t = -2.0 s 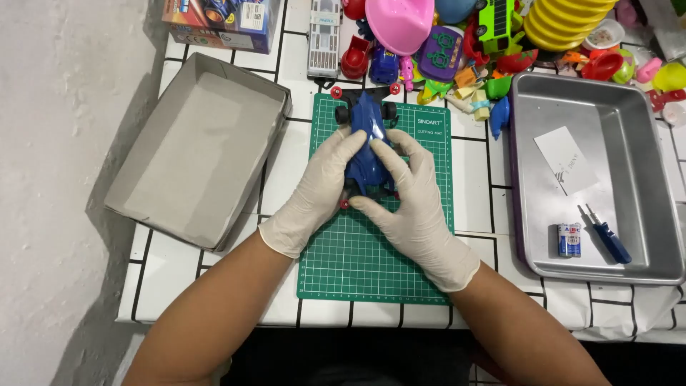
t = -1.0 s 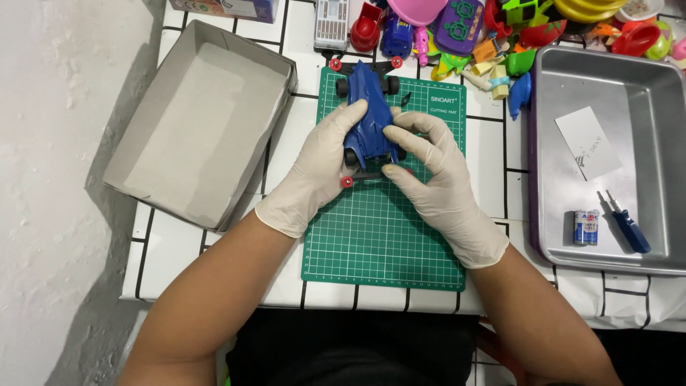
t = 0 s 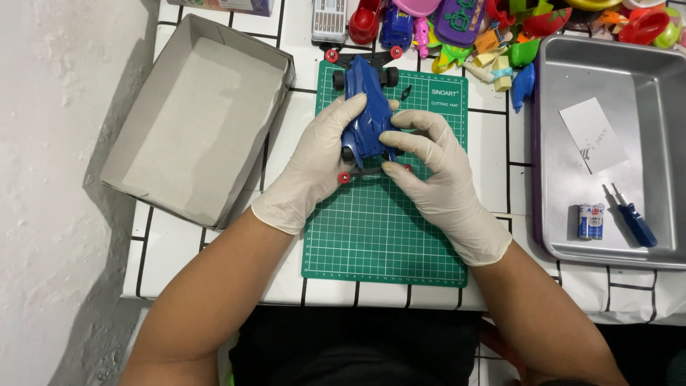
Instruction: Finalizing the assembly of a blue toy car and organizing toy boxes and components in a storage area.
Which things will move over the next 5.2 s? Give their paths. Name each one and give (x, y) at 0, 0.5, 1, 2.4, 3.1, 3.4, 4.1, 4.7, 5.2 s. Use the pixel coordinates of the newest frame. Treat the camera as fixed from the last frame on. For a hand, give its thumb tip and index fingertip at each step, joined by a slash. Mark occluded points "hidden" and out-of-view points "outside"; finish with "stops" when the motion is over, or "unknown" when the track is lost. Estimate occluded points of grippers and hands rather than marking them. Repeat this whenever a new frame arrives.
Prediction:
right hand: (382, 160)/(384, 133) (381, 161)/(382, 135) (378, 162)/(382, 128) (378, 160)/(389, 125) (378, 160)/(390, 119) stops

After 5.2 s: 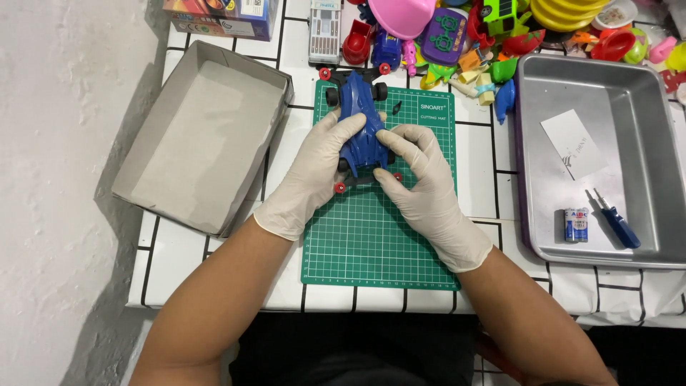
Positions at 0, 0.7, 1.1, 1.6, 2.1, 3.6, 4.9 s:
left hand: (367, 112)/(365, 103) (370, 115)/(366, 103) (369, 114)/(363, 99) (358, 106)/(354, 95) (354, 104)/(356, 96) (361, 110)/(358, 97) (362, 108)/(361, 92)
right hand: (376, 167)/(381, 127) (374, 168)/(379, 129) (416, 137)/(416, 111) (390, 123)/(386, 107) (370, 169)/(369, 130) (370, 166)/(369, 131) (370, 163)/(371, 122)

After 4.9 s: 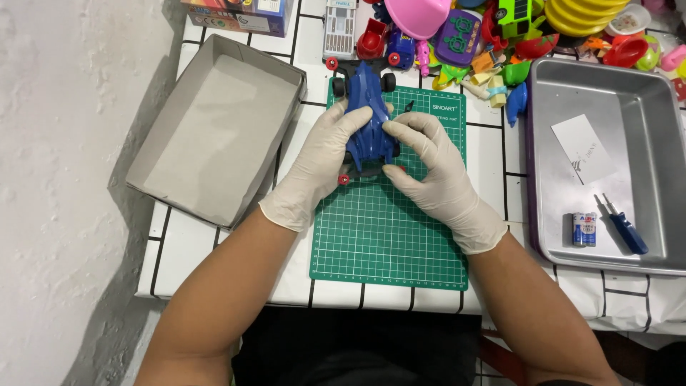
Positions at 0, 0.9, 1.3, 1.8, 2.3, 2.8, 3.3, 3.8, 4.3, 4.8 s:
blue toy race car: (367, 117) (366, 118) (366, 119) (360, 117) (359, 114) (357, 112) (340, 92) (353, 107) (361, 119) (361, 121)
small black body clip: (408, 106) (408, 106) (408, 106) (408, 106) (405, 122) (402, 137) (370, 157) (362, 159) (367, 165) hidden
left hand: (377, 106)/(375, 91) (373, 105)/(370, 94) (374, 108)/(372, 98) (368, 104)/(365, 95) (365, 100)/(362, 92) (359, 93)/(358, 90) (334, 77)/(351, 74) (346, 88)/(370, 89) (362, 99)/(364, 98) (361, 100)/(363, 104)
right hand: (382, 161)/(386, 120) (383, 161)/(384, 119) (385, 161)/(384, 120) (432, 123)/(433, 94) (407, 114)/(409, 107) (406, 147)/(402, 139) (376, 160)/(376, 156) (365, 159)/(370, 162) (367, 167)/(369, 173) (374, 160)/(385, 159)

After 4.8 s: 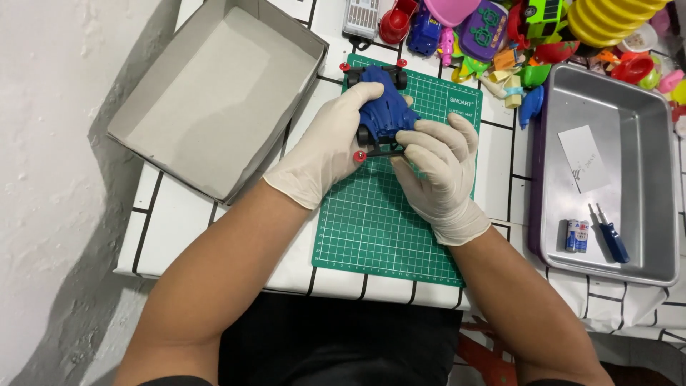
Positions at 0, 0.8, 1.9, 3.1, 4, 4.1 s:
blue toy race car: (383, 105) (384, 110) (384, 104) (395, 125) (400, 124) (402, 122)
left hand: (389, 82)/(382, 88) (394, 81)/(380, 92) (386, 77)/(380, 81) (400, 109)/(396, 103) (405, 117)/(403, 100) (410, 116)/(403, 96)
right hand: (390, 148)/(405, 149) (395, 130)/(401, 137) (393, 135)/(386, 136) (387, 171)/(399, 112) (404, 145)/(403, 118) (404, 144)/(402, 119)

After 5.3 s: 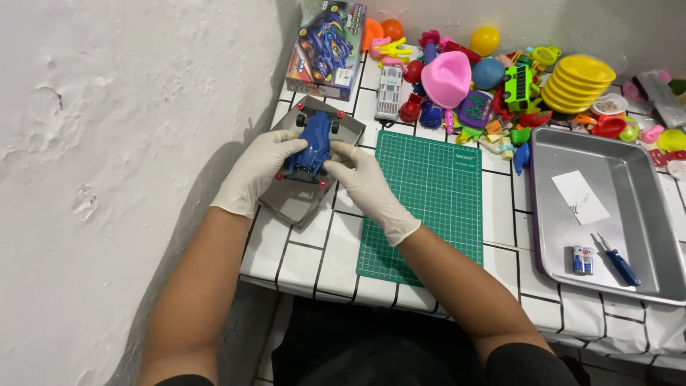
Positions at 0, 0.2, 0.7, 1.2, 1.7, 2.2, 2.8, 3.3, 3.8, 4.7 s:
blue toy race car: (312, 144) (307, 145) (307, 151) (304, 151) (303, 150) (305, 157) (305, 157) (380, 147) (495, 152) (436, 216)
gray cardboard box tray: (307, 163) (307, 163) (307, 163) (307, 163) (307, 163) (308, 162) (309, 158) (385, 140) (515, 138) (440, 198)
left hand: (315, 142)/(309, 138) (306, 140)/(303, 137) (307, 152)/(305, 147) (295, 149)/(295, 141) (295, 145)/(294, 141) (271, 141)/(265, 129) (268, 156)/(264, 154) (344, 136)/(334, 144) (448, 111)/(441, 125) (412, 189)/(396, 186)
right hand: (321, 163)/(330, 144) (311, 169)/(319, 146) (314, 175)/(320, 160) (310, 174)/(318, 163) (309, 173)/(313, 152) (321, 177)/(329, 196) (334, 183)/(339, 203) (427, 174)/(438, 197) (554, 191)/(563, 198) (476, 215)/(475, 216)

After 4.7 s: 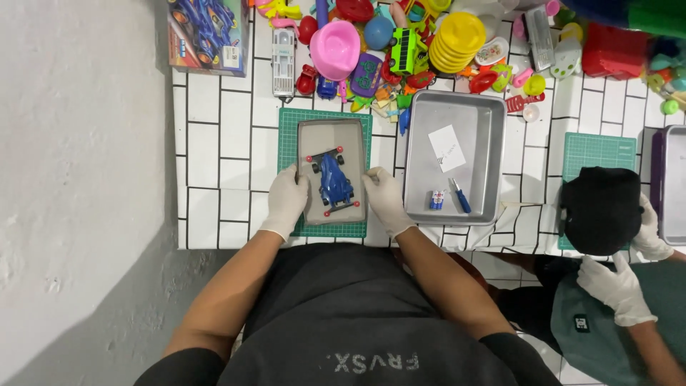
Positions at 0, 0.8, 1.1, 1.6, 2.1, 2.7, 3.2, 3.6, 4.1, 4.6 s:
blue toy race car: (333, 181) (333, 183) (333, 183) (333, 183) (333, 183) (333, 183) (366, 188) (406, 219) (461, 288) outside
gray cardboard box tray: (332, 172) (333, 172) (333, 172) (333, 172) (333, 172) (334, 170) (370, 168) (419, 198) (488, 278) outside
white-backed sticker sheet: (447, 148) (449, 142) (451, 145) (454, 152) (350, 157) (331, 155) (372, 153) (424, 182) (506, 266) outside
left hand: (305, 174)/(296, 165) (452, 161)/(438, 130) (449, 144)/(436, 121) (448, 150)/(447, 135) (290, 181)/(281, 166) (303, 186)/(300, 170) (330, 170)/(329, 155) (375, 187)/(376, 172) (456, 247)/(469, 234) (526, 375)/(542, 360)
right hand: (364, 177)/(366, 174) (449, 150)/(471, 144) (448, 168)/(464, 157) (456, 166)/(459, 159) (358, 169)/(361, 153) (365, 186)/(370, 179) (394, 196)/(401, 189) (435, 233)/(442, 226) (481, 322)/(486, 316) outside

